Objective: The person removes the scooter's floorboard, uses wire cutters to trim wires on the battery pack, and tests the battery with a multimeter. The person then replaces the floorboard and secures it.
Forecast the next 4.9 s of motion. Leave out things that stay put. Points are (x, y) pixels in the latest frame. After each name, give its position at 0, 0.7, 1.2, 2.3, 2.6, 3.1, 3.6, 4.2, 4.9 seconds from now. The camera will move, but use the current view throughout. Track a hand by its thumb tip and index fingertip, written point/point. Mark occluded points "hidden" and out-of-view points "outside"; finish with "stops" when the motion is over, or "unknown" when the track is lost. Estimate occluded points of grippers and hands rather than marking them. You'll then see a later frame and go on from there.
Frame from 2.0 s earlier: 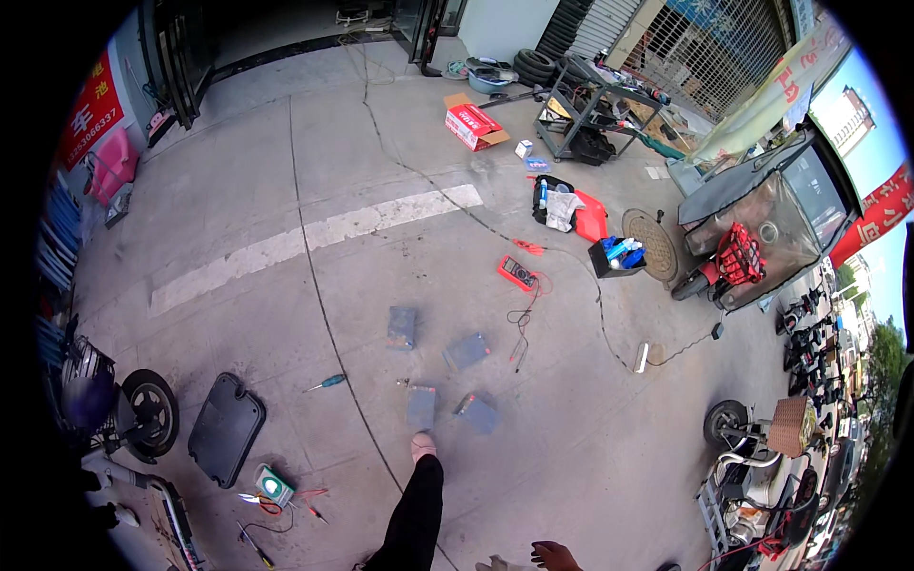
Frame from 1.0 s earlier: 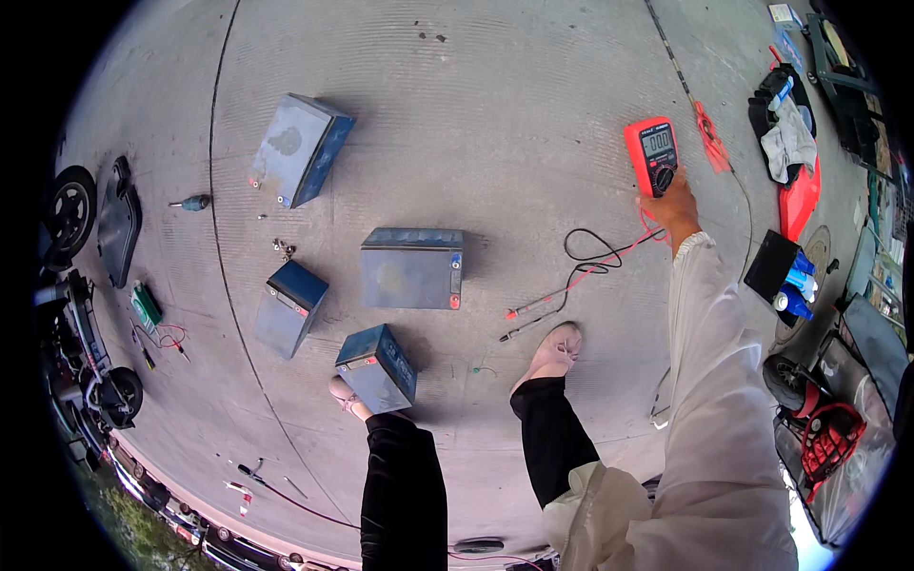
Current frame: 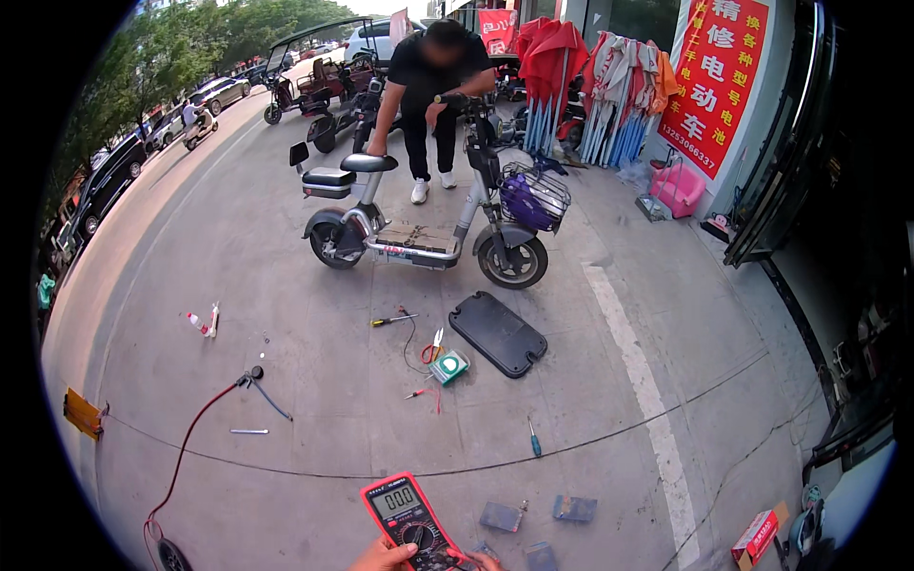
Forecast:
red digital multimeter: (410, 525) (172, 245) (188, 227) (388, 298) (383, 289) (378, 266) stops
red and black multimeter test probes: hidden (452, 368) (495, 296) (426, 231) (421, 228) stops
left hand: (418, 549)/(423, 540) (166, 248)/(176, 247) (190, 229)/(192, 235) (387, 298)/(388, 302) (382, 294)/(381, 298) (361, 232)/(363, 230) (380, 238)/(382, 232) stops
right hand: outside/(464, 553) (470, 370)/(471, 373) (502, 310)/(509, 323) (423, 228)/(426, 233) (422, 224)/(421, 229) (420, 231)/(420, 234) stops

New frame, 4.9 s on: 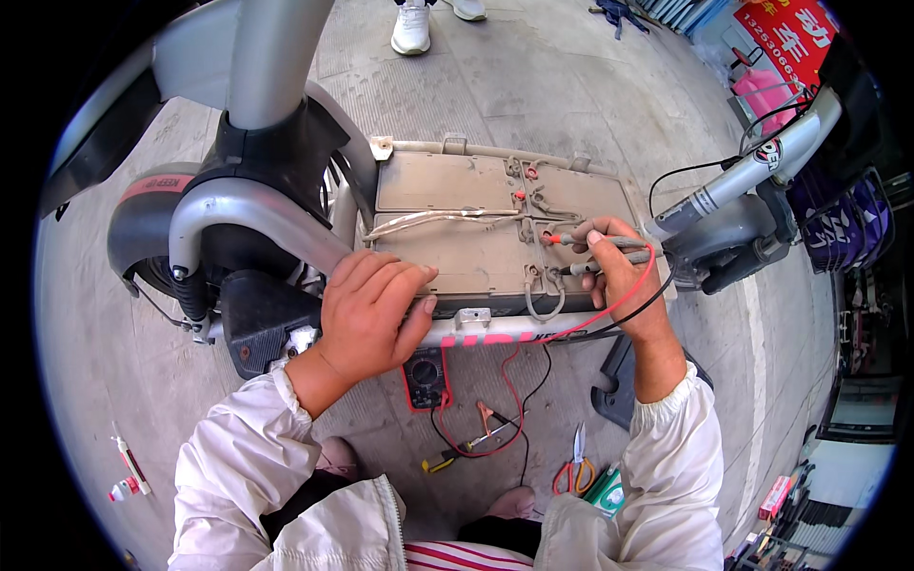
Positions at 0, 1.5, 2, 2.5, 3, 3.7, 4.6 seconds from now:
red and black multimeter test probes: (594, 254) (593, 249) (613, 246) (589, 251) (578, 245) stops
right hand: (594, 236)/(580, 242) (593, 225)/(578, 234) (613, 226)/(595, 228) (590, 235)/(576, 233) (577, 226)/(561, 228) (576, 229)/(561, 235) (578, 220)/(565, 230)

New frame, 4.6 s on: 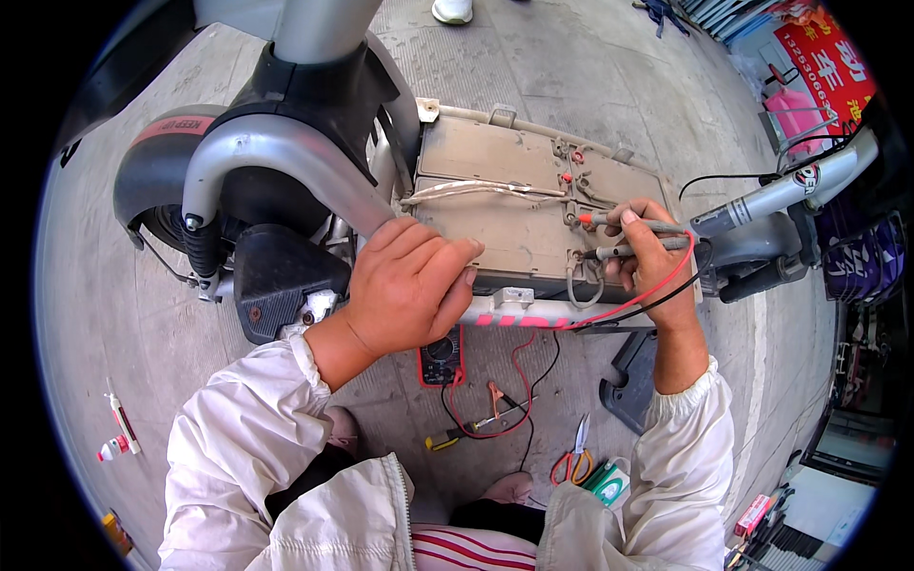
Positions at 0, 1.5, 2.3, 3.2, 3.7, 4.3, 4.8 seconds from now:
red and black multimeter test probes: (630, 237) (629, 232) (664, 171) (617, 170) (614, 163) (606, 154) (604, 152)
right hand: (628, 211)/(613, 219) (621, 206)/(605, 219) (670, 153)/(651, 151) (620, 148)/(604, 149) (616, 139)/(600, 142) (606, 128)/(594, 140) (602, 130)/(587, 136)

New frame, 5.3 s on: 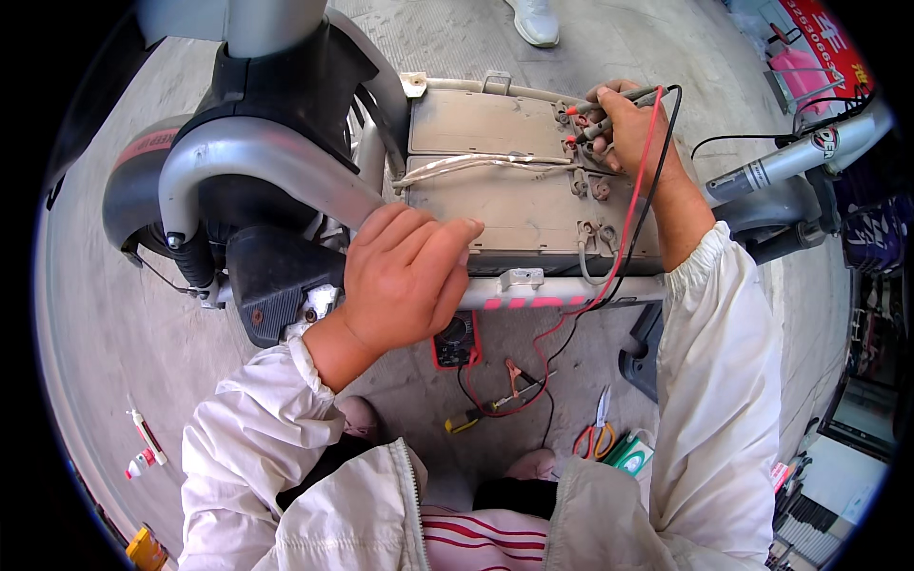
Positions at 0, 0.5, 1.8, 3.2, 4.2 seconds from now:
red and black multimeter test probes: (610, 116) (657, 128) (623, 128) (623, 126) (609, 426)
left hand: (453, 255)/(474, 222) (451, 256)/(471, 230) (453, 256)/(470, 228) (472, 256)/(498, 206) (451, 232)/(465, 187)
right hand: (603, 90)/(586, 99) (654, 104)/(637, 107) (619, 102)/(606, 108) (615, 117)/(609, 116) (604, 421)/(604, 414)

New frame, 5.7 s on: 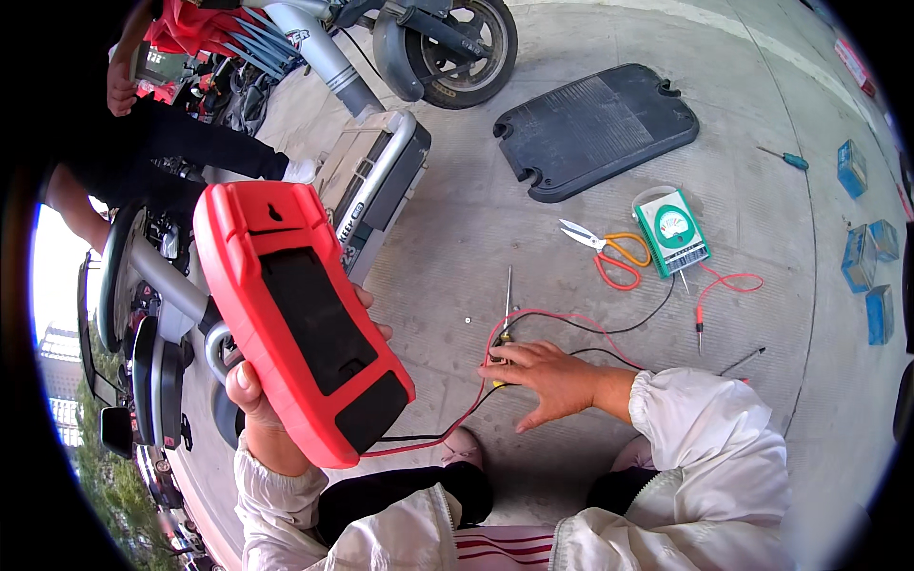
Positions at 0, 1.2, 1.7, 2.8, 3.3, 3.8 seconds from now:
red digital multimeter: (303, 321) (469, 273) (511, 281) (529, 278) stops
left hand: (245, 377)/(324, 263) (447, 356)/(383, 244) (463, 338)/(433, 308) (486, 328)/(460, 319) (486, 323)/(464, 314) (497, 357)/(441, 251)
right hand: (524, 430)/(484, 359) (483, 306)/(485, 292) (522, 292)/(514, 291) (530, 298)/(528, 295) (530, 302)/(530, 295) (521, 306)/(520, 294)

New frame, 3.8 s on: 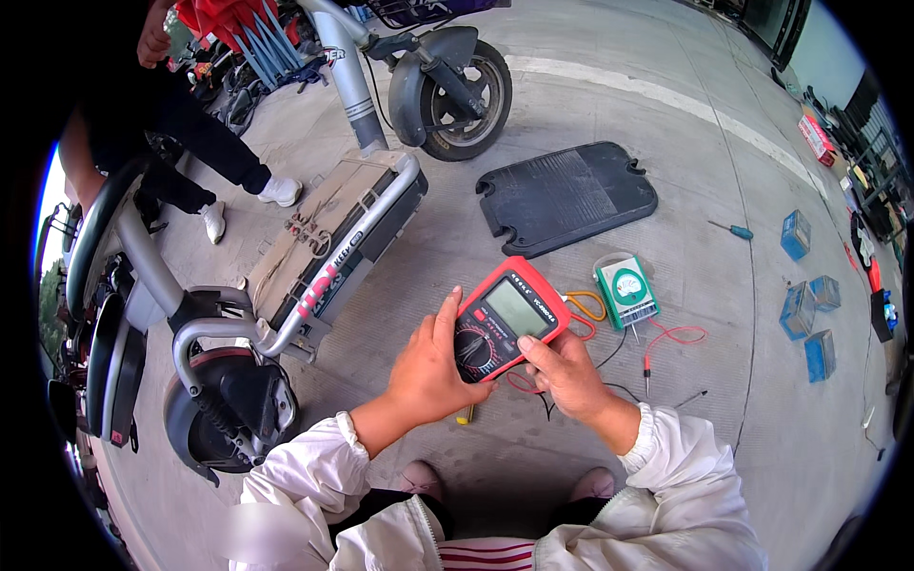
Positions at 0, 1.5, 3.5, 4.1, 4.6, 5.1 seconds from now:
red digital multimeter: (503, 323) (452, 421) (718, 426) stops
left hand: (485, 385)/(446, 287) (436, 455)/(480, 376) unknown
right hand: (519, 338)/(512, 330) (515, 377)/(506, 363) (749, 382)/(749, 381) (554, 351)/(555, 345) (511, 324)/(497, 306) (463, 295)/(456, 290)

